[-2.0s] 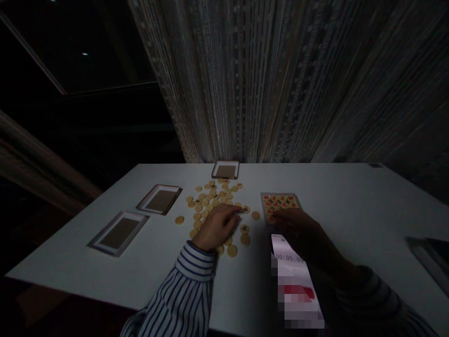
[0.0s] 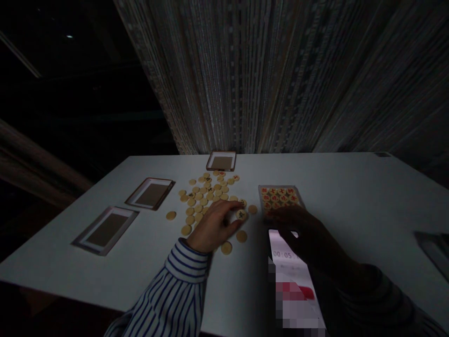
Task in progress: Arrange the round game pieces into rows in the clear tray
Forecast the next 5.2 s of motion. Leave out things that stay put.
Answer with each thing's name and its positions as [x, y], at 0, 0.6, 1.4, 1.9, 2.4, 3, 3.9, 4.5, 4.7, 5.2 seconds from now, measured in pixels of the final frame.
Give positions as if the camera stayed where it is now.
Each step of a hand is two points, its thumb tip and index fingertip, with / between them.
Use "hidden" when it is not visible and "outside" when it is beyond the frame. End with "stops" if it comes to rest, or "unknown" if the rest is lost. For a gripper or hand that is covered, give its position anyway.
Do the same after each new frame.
round wooden piece with dark character: [241, 215] [245, 215] [255, 213] [276, 209] [287, 203] [294, 208] [293, 209] [308, 204] stops
left hand: [241, 221]/[243, 206] [243, 221]/[244, 205] [252, 220]/[254, 206] [271, 216]/[277, 201] [283, 211]/[288, 195] [290, 216]/[292, 201] [290, 212]/[289, 207] [262, 204]/[266, 196] [261, 208]/[267, 198] [260, 210]/[265, 199]
right hand: [280, 224]/[268, 218] [282, 218]/[272, 217] [293, 208]/[282, 206] [305, 204]/[295, 202] [320, 196]/[311, 192] [303, 208]/[295, 204] [298, 219]/[291, 206] [308, 211]/[303, 199] stops

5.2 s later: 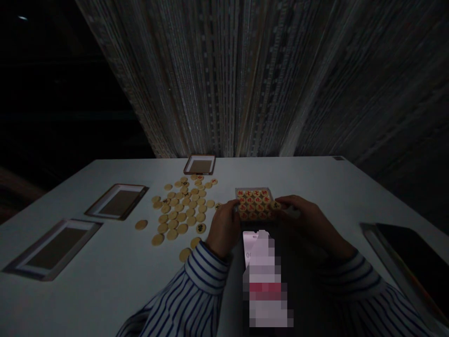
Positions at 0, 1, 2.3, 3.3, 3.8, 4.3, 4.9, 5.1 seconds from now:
left hand: [235, 212]/[240, 202] [236, 213]/[241, 204] [236, 213]/[242, 205] [237, 214]/[241, 205] [237, 214]/[243, 205] [222, 197]/[224, 190] [187, 257]/[186, 235] [192, 272]/[194, 249]
right hand: [276, 211]/[275, 202] [276, 218]/[271, 211] [277, 218]/[272, 212] [278, 218]/[271, 209] [277, 221]/[270, 210] [275, 210]/[275, 204] [265, 214]/[264, 207] [242, 233]/[237, 223]

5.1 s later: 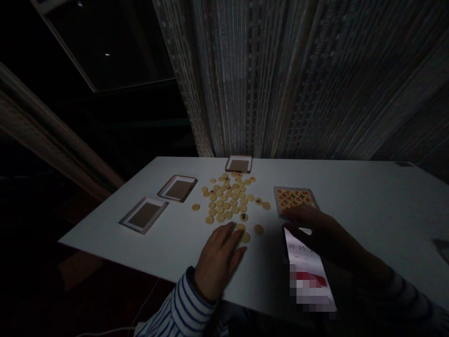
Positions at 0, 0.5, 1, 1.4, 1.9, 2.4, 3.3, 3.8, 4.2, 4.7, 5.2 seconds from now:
round wooden game piece: [259, 229] hidden hidden hidden [253, 218] [254, 212] [255, 202] [252, 195] [253, 197] [259, 203] [252, 199]
left hand: [241, 248]/[243, 230] [258, 269]/[250, 235] [250, 260]/[244, 228] [247, 264]/[242, 228] [243, 260]/[237, 227] [257, 217]/[254, 216] [256, 207]/[260, 203] [253, 198]/[255, 194] [252, 197]/[256, 194] [259, 202]/[260, 199] [249, 197]/[251, 190]
right hand: [288, 224]/[282, 215] [264, 230]/[257, 231] [261, 227]/[256, 231] [260, 221]/[258, 226] [260, 221]/[259, 224] [279, 212]/[273, 212] [281, 216]/[275, 218] [282, 215]/[276, 217] [282, 215]/[275, 217] [269, 217]/[263, 206] [255, 206]/[252, 199]

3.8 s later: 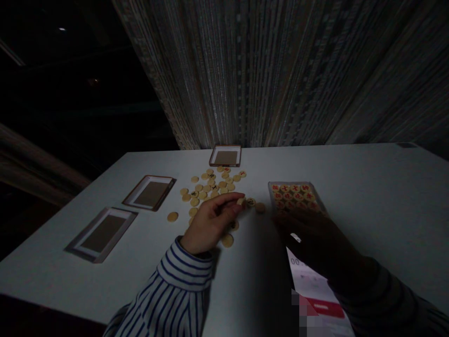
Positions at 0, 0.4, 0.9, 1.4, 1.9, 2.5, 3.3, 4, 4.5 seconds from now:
round wooden game piece: [241, 201] [243, 204] [251, 211] [242, 207] [243, 217] hidden hidden hidden hidden
round wooden piece with black character: [227, 240] [227, 240] [227, 240] [227, 240] [227, 240] [227, 240] [230, 239] [223, 227] [215, 217]
left hand: [243, 206]/[245, 197] [242, 204]/[246, 197] [250, 211]/[253, 204] [238, 204]/[240, 193] [212, 230]/[214, 220] [228, 251]/[230, 232] [228, 247]/[233, 232] [222, 234]/[224, 222] [210, 224]/[216, 210]
right hand: [281, 225]/[274, 226] [281, 225]/[273, 225] [265, 228]/[256, 214] [246, 215]/[241, 206] [244, 215]/[252, 217] [249, 220]/[254, 222] [249, 221]/[252, 212] [251, 219]/[249, 210] [250, 216]/[249, 211]

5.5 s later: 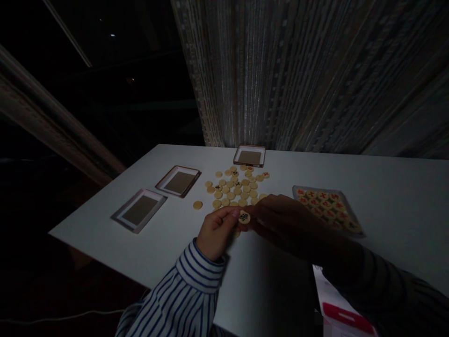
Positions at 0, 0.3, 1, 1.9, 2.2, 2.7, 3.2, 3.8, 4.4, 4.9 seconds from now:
round wooden piece with black character: [244, 217] [246, 220] [265, 206] [266, 208] [266, 208] hidden hidden hidden hidden [262, 211]
round wooden piece with red character: [239, 228] [239, 228] [239, 228] [235, 233] [235, 233] [232, 226] [225, 221] [227, 219] [233, 233] [242, 241]
left hand: [241, 210]/[248, 212] [245, 212]/[245, 211] [230, 215]/[231, 213] [238, 238]/[237, 229] [237, 237]/[238, 229] [235, 230]/[233, 221] [223, 217]/[224, 211] [223, 217]/[224, 211] [231, 234]/[228, 224] [203, 235]/[203, 225]
right hand: [254, 225]/[247, 218] [252, 228]/[245, 219] [269, 211]/[266, 206] [265, 210]/[266, 209] [264, 209]/[266, 207] [261, 205]/[258, 201] [258, 210]/[254, 202] [253, 217]/[247, 209] [236, 237]/[235, 233] [244, 237]/[248, 239]

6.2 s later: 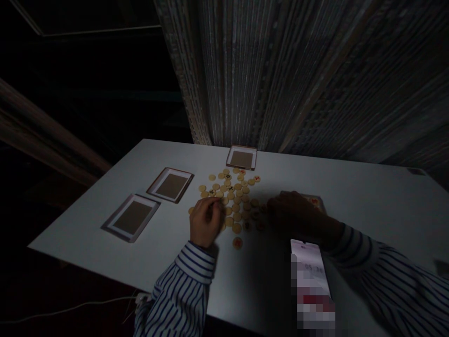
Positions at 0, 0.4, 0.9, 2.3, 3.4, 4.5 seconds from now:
left hand: [217, 204]/[219, 201] [215, 205]/[218, 201] [214, 204]/[217, 201] [212, 206]/[215, 203] [224, 231]/[222, 225] [212, 231]/[214, 219]
right hand: [272, 214]/[272, 214] [269, 212]/[261, 205] [273, 213]/[267, 209] [269, 225]/[271, 223] [253, 230]/[252, 228] [250, 228]/[250, 224]

